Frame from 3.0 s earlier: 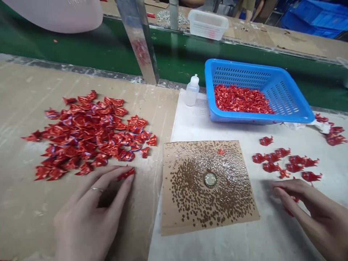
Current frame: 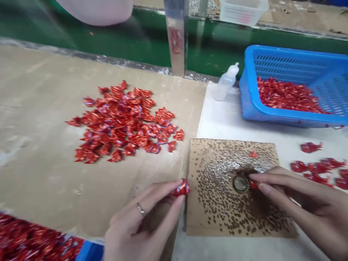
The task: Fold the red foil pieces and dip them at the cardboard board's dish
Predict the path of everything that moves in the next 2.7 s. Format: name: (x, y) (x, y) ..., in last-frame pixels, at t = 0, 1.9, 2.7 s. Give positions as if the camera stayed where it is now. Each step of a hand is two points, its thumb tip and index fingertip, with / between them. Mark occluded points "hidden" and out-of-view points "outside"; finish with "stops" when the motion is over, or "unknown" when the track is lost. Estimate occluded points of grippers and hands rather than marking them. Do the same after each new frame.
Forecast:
red foil piece with blue stripe: (182, 189) (232, 203) (238, 213)
small red piece: (254, 185) (248, 204) hidden
left hand: (180, 196)/(182, 185) (227, 209)/(234, 193) (230, 220)/(242, 205)
right hand: (257, 186)/(250, 179) (243, 214)/(261, 210) (253, 210)/(257, 219)

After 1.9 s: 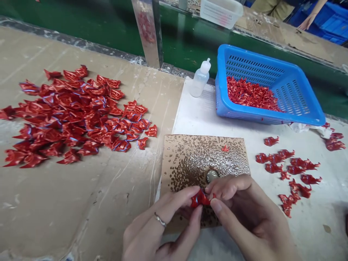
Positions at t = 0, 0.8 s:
red foil piece with blue stripe: (198, 199) (203, 208)
left hand: (194, 205)/(200, 189) (197, 216)/(205, 200)
right hand: (205, 209)/(220, 203) (213, 204)/(219, 211)

